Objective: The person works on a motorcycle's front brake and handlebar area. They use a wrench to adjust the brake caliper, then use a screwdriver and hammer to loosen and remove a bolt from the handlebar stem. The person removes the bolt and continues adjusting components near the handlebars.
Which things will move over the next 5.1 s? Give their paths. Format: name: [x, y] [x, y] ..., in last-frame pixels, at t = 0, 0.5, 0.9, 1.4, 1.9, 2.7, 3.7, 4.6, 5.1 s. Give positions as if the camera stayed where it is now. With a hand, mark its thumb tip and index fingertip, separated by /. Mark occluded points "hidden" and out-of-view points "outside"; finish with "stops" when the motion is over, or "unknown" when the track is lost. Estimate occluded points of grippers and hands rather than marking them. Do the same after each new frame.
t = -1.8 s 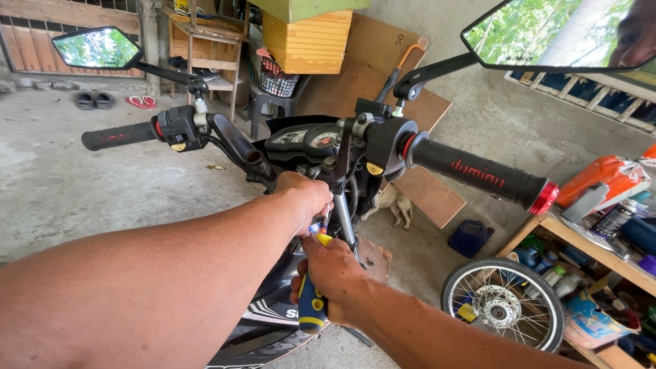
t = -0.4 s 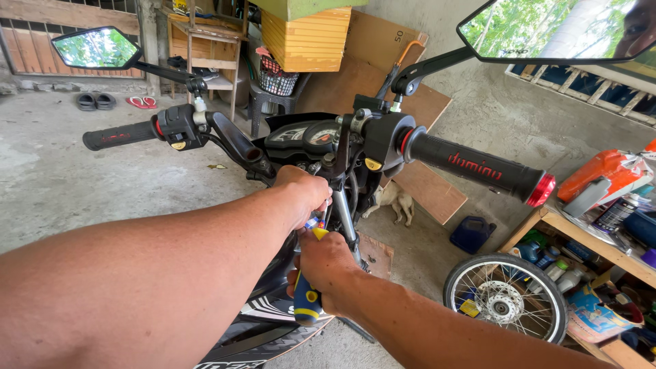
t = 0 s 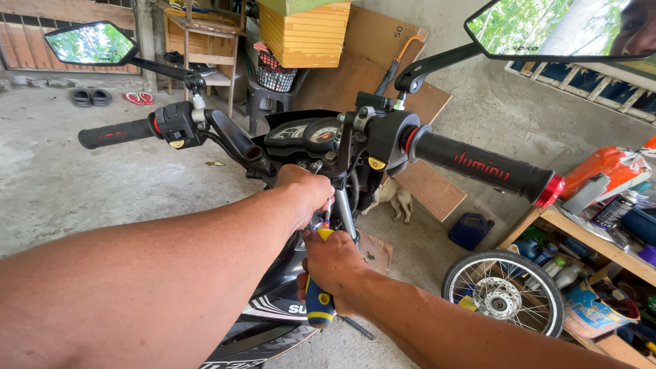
blue and yellow screwdriver: [321, 283] [322, 285] [319, 284] [320, 287] [322, 286] [324, 288] [315, 283] [322, 329] [350, 336]
left hand: [328, 188]/[327, 195] [328, 188]/[327, 194] [329, 188]/[327, 196] [328, 189]/[326, 196] [328, 189]/[326, 196] [327, 190]/[327, 197] [324, 192]/[325, 198] [322, 244]/[321, 251] [351, 255]/[355, 267]
right hand: [305, 230]/[308, 254] [305, 233]/[310, 257] [303, 232]/[307, 257] [303, 234]/[306, 259] [305, 234]/[306, 258] [305, 237]/[309, 258] [302, 232]/[302, 255] [310, 291]/[310, 305] [336, 304]/[335, 315]

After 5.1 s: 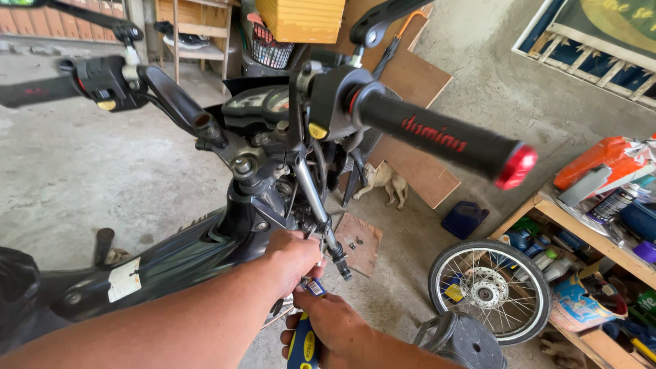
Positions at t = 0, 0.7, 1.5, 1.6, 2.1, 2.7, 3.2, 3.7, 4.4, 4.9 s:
blue and yellow screwdriver: [306, 323] [303, 304] [309, 306] [308, 308] [316, 322] [319, 322] [315, 321] [305, 327] [380, 360] [378, 313]
left hand: [319, 236]/[322, 250] [321, 246]/[318, 241] [323, 250]/[322, 235] [324, 251]/[323, 236] [324, 249]/[324, 237] [324, 250]/[326, 245] [326, 248]/[324, 240] [314, 261]/[311, 259] [375, 280]/[374, 287] [344, 247]/[355, 255]
right hand: [295, 288]/[294, 300] [291, 277]/[288, 280] [299, 278]/[298, 282] [297, 281]/[296, 286] [297, 288]/[301, 294] [300, 287]/[301, 293] [299, 288]/[301, 297] [291, 298]/[293, 304] [357, 330]/[360, 338] [390, 339]/[391, 338]

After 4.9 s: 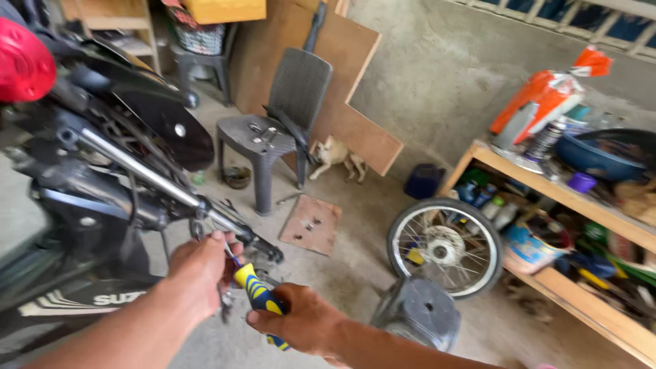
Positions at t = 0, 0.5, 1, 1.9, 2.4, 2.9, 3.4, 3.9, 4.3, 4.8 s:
blue and yellow screwdriver: [253, 287] [249, 255] [211, 251] [174, 244] [168, 252] [160, 263] [159, 262] [166, 251] [175, 248] [182, 246]
silver combination wrench: hidden hidden hidden [95, 206] [94, 205] [99, 200] [104, 195] [110, 190] [120, 192] [120, 194]
chrome and black fork leg: [184, 197] [184, 197] [193, 203] [170, 210] [170, 212] [176, 221] [175, 219] [184, 213] [192, 214] [192, 216]
left hand: [219, 227]/[232, 233] [205, 206]/[226, 215] [168, 197]/[176, 211] [140, 184]/[141, 196] [140, 187]/[135, 200] [135, 188]/[131, 202] [142, 183]/[136, 195] [153, 176]/[153, 192] [160, 178]/[160, 193] [164, 180]/[164, 196]
right hand: [250, 312]/[266, 309] [244, 279]/[253, 271] [234, 228]/[232, 222] [172, 234]/[190, 234] [178, 239]/[181, 234] [183, 239]/[193, 237] [181, 237]/[193, 237] [188, 230]/[200, 223] [191, 230]/[203, 222] [202, 234]/[206, 236]

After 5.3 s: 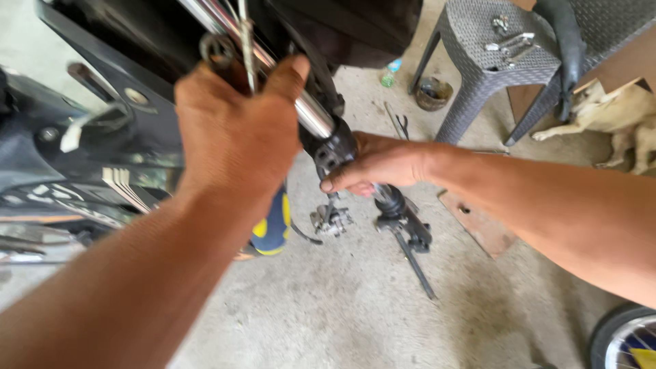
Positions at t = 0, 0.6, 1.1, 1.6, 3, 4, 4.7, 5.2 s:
blue and yellow screwdriver: [272, 213] [253, 212] [246, 205] [240, 193] [250, 197] [251, 200] [255, 220] [247, 199]
silver combination wrench: [217, 55] [213, 49] [220, 56] hidden [207, 44] [206, 41] [213, 52] [213, 44]
chrome and black fork leg: [335, 144] [330, 145] [327, 140] [321, 130] [323, 131] [319, 133] [329, 147] [318, 132]
left hand: [300, 64]/[288, 98] [296, 79]/[287, 106] [297, 73]/[293, 94] [286, 55]/[268, 85] [286, 51]/[275, 76] [289, 53]/[287, 74] [297, 49]/[289, 59] [290, 51]/[276, 80]
right hand: [327, 193]/[352, 189] [329, 180]/[333, 181] [323, 178]/[328, 176] [319, 159]/[325, 156] [374, 223]/[354, 178] [316, 153]/[319, 150] [311, 192]/[310, 177] [320, 169]/[336, 153]

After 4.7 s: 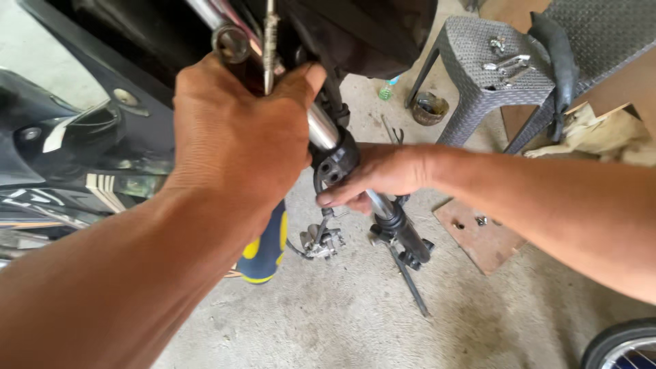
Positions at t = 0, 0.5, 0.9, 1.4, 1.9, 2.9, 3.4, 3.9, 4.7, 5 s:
blue and yellow screwdriver: [266, 234] [257, 209] [279, 306] [196, 310] [140, 314] hidden hidden hidden hidden hidden
silver combination wrench: [232, 49] [230, 41] [262, 163] [253, 167] [259, 172] [271, 167] [274, 165] [274, 163] [264, 159] [263, 159]
chrome and black fork leg: [336, 154] [324, 137] [332, 136] stops
left hand: [324, 52]/[313, 62] [313, 53]/[294, 83] [316, 164]/[309, 213] [286, 183]/[280, 217] [276, 183]/[256, 177] [278, 174]/[266, 177] [263, 183]/[255, 190] [262, 178]/[258, 186] [270, 167]/[253, 176] [269, 168]/[255, 178]
right hand: [316, 199]/[314, 184] [324, 175]/[340, 159] [325, 227]/[292, 248] [267, 269]/[260, 261] [300, 242]/[291, 245] [313, 243]/[300, 252] [341, 231]/[324, 238] [356, 224]/[339, 233] [306, 213]/[290, 224] [294, 196]/[277, 201]

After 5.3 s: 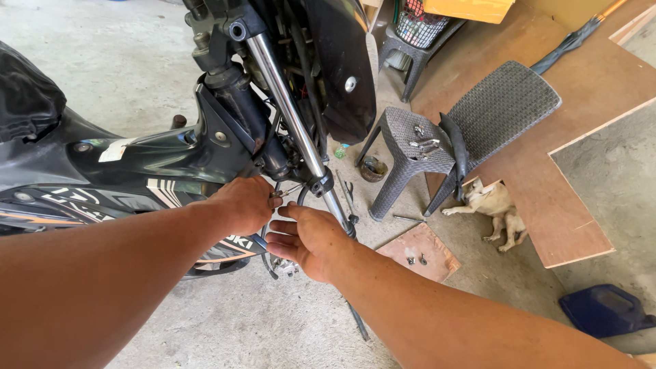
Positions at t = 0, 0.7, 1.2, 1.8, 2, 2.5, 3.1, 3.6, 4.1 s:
blue and yellow screwdriver: hidden hidden [212, 242] [228, 243] [236, 224] [236, 223] [236, 219] [237, 227] [253, 246]
silver combination wrench: [277, 194] [274, 192] [274, 186] [282, 140] [285, 121] [283, 112] stops
left hand: [281, 198]/[266, 205] [280, 197]/[269, 205] [278, 191]/[260, 201] [297, 180]/[304, 169] [304, 175]/[309, 170] [291, 168]/[302, 156] [289, 163]/[302, 154] [298, 174]/[306, 157] [295, 151]/[304, 154]
right hand: [292, 208]/[277, 213] [289, 196]/[274, 202] [291, 190]/[274, 194] [277, 184]/[274, 182] [275, 178]/[273, 174] [292, 172]/[282, 180] [298, 170]/[289, 183] [301, 173]/[283, 186] [303, 185]/[279, 196]

